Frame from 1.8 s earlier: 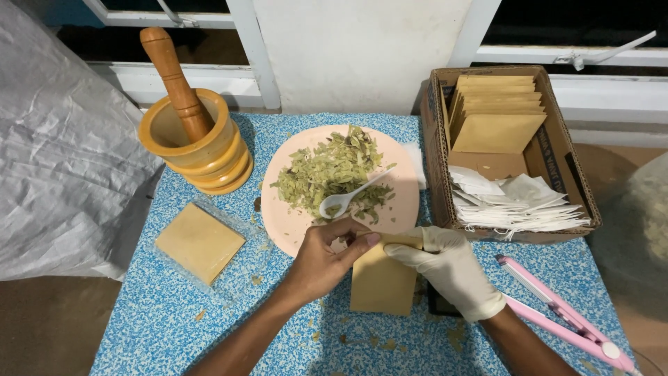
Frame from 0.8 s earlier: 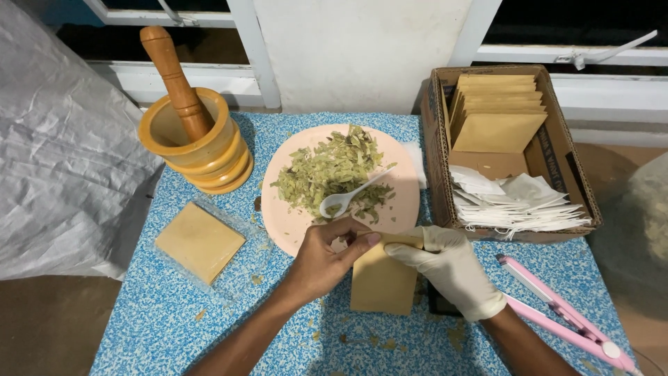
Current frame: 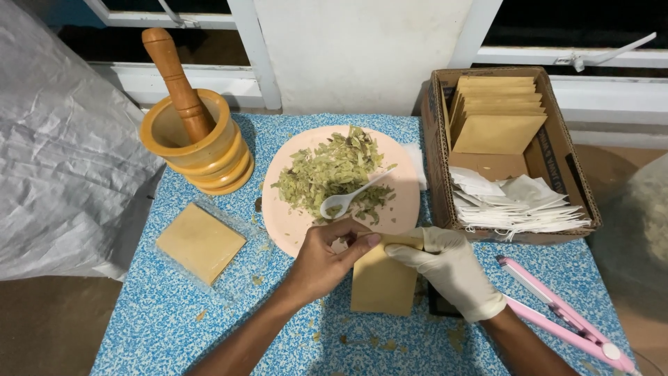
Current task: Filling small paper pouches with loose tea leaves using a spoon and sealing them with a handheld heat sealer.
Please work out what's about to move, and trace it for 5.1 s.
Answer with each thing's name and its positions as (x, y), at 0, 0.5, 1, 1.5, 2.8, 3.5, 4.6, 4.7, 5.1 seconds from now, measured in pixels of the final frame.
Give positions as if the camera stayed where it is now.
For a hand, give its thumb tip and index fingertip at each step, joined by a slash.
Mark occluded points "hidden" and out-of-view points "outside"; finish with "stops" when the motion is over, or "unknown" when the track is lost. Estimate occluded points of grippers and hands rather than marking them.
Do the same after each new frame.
brown paper pouch: (385, 275) (387, 274) (392, 278) (387, 276) (382, 263) (382, 260) (394, 261) stops
left hand: (375, 236)/(375, 240) (377, 242)/(376, 241) (382, 250)/(381, 243) (372, 237)/(378, 242) (378, 238)/(375, 253) (378, 234)/(374, 246) (380, 245)/(372, 259) (381, 246)/(376, 256) (382, 245)/(377, 255)
right hand: (374, 248)/(377, 238) (376, 248)/(379, 234) (381, 249)/(382, 240) (390, 249)/(393, 239) (395, 248)/(396, 236) (399, 239)/(397, 229) (487, 267)/(477, 250) (508, 291)/(508, 259) (508, 314)/(524, 270)

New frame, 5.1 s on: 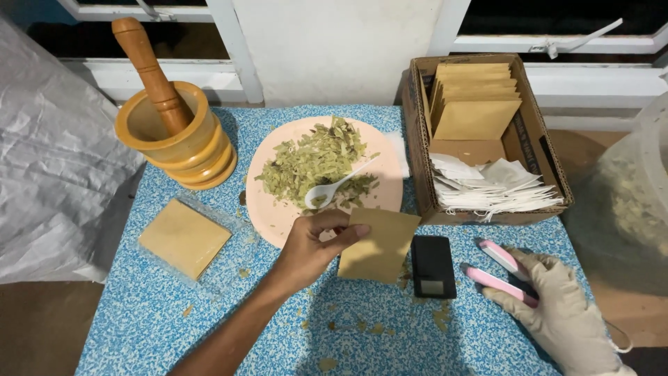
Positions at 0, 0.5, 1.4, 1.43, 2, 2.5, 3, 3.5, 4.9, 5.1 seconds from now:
brown paper pouch: (378, 245) (378, 251) (372, 264) (373, 264) (374, 268) stops
pink handheld heat sealer: (522, 286) (461, 271) (397, 222) (399, 220) (410, 221) (412, 223) stops
left hand: (365, 230)/(360, 240) (366, 238)/(370, 239) (369, 248)/(375, 238) (371, 249)/(377, 239) (372, 251)/(382, 243) stops
right hand: (489, 293)/(504, 250) (447, 279)/(456, 226) (385, 260)/(382, 219) (385, 260)/(381, 220) (386, 262)/(388, 230) (382, 265)/(406, 245) (381, 263)/(412, 251) (383, 264)/(404, 245) (383, 263)/(410, 251) (383, 265)/(414, 252)

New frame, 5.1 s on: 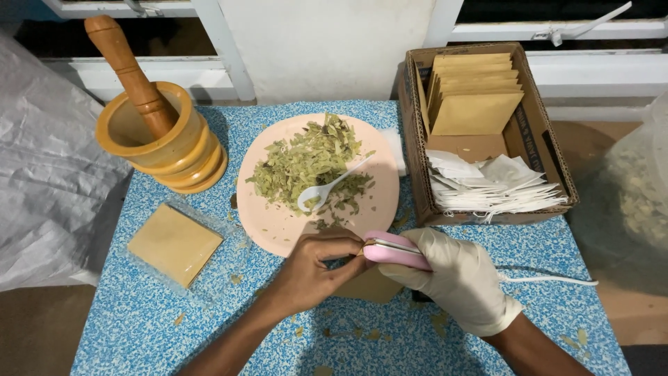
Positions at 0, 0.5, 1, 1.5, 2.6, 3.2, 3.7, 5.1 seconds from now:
brown paper pouch: (368, 278) (371, 278) (370, 270) (376, 273) (379, 273) (378, 273) (379, 272) (383, 266)
pink handheld heat sealer: (403, 252) (404, 252) (399, 242) (408, 248) (412, 246) (412, 244) (413, 245) (417, 242)
right hand: (379, 272)/(412, 257) (379, 269)/(417, 266) (377, 258)/(412, 250) (392, 256)/(385, 239) (385, 264)/(428, 252) (391, 251)/(381, 242) (399, 250)/(382, 247) (397, 254)/(412, 233)

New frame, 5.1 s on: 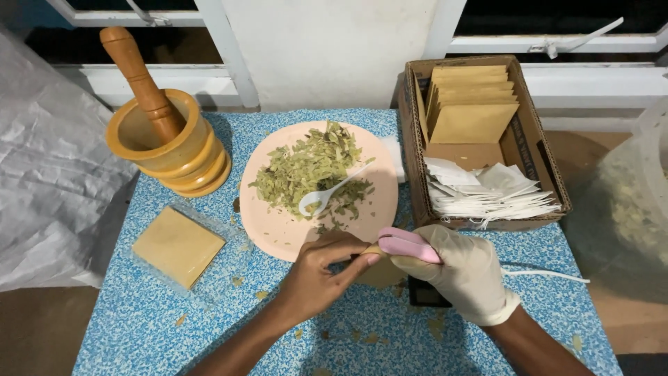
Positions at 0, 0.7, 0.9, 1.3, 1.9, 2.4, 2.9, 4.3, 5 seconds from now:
left hand: (372, 260)/(377, 250) (373, 260)/(379, 249) (372, 260)/(377, 248) (372, 261)/(377, 251) (372, 261)/(376, 249) (374, 268)/(374, 249) (375, 277)/(376, 250) stops

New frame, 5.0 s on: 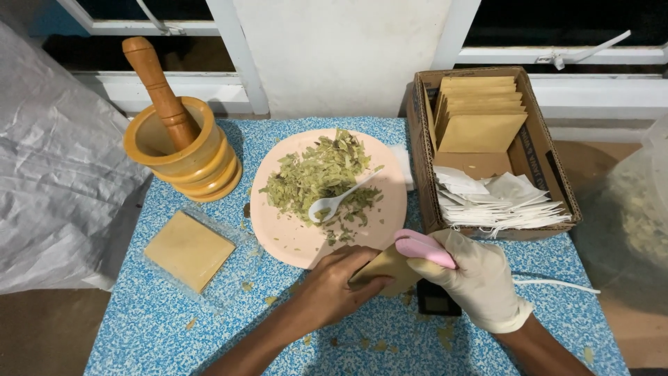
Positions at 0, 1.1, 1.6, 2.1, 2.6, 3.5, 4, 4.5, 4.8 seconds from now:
left hand: (386, 284)/(384, 265) (386, 286)/(387, 268) (387, 286)/(387, 267) (381, 271)/(386, 260) (384, 273)/(388, 256) (383, 270)/(384, 257) (382, 269)/(383, 258) (378, 265)/(386, 254) (373, 262)/(384, 256)

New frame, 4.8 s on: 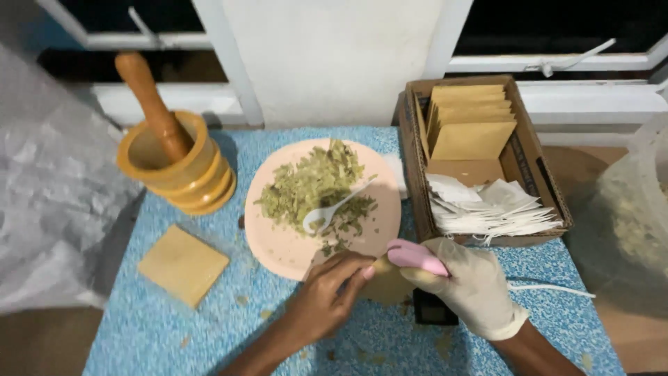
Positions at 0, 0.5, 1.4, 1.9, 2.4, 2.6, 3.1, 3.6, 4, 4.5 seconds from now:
brown paper pouch: (388, 282) (389, 278) (391, 277) (391, 279) (390, 279) (389, 277) (390, 278) (390, 272) (393, 270) (399, 265)
pink handheld heat sealer: (422, 259) (424, 256) (425, 255) (424, 256) (424, 255) (424, 254) (426, 254) (430, 250) (434, 246) (442, 237)
left hand: (369, 270)/(380, 263) (370, 271)/(377, 262) (372, 270)/(378, 265) (372, 270)/(375, 268) (372, 269)/(376, 268) (372, 269)/(374, 269) (373, 271)/(379, 267) (365, 269)/(371, 263) (366, 267)/(366, 267) (361, 267)/(364, 270)
right hand: (404, 270)/(421, 252) (407, 273)/(428, 252) (412, 270)/(421, 246) (411, 271)/(420, 246) (412, 270)/(406, 245) (413, 271)/(416, 245) (411, 271)/(424, 249) (414, 266)/(431, 251) (423, 264)/(443, 237) (430, 247)/(452, 253)

